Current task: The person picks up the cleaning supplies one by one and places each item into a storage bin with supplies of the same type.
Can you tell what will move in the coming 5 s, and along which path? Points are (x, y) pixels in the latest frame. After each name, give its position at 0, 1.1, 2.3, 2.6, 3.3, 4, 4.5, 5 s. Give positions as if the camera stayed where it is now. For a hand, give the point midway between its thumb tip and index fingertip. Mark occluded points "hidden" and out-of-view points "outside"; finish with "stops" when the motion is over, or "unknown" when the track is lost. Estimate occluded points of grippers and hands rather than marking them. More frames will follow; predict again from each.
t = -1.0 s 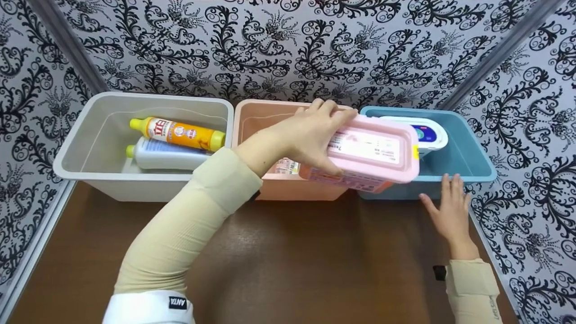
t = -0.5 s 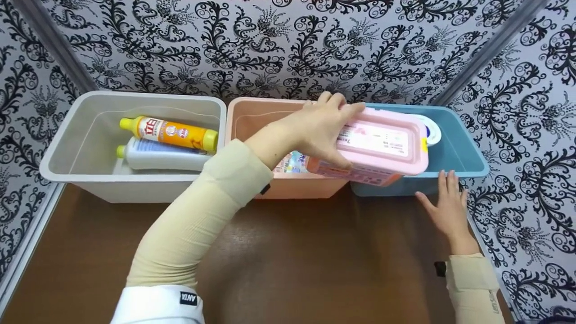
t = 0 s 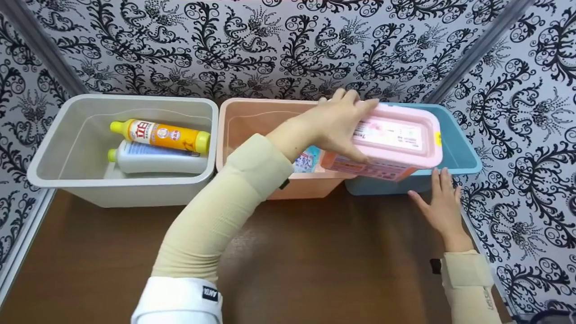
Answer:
pink plastic tub with lid: (385, 141) (432, 125) (423, 140) (418, 140) (411, 149) (406, 151) (401, 156) (401, 156)
left hand: (377, 133) (421, 122) (420, 138) (417, 140) (407, 147) (403, 152) (400, 149) (397, 150)

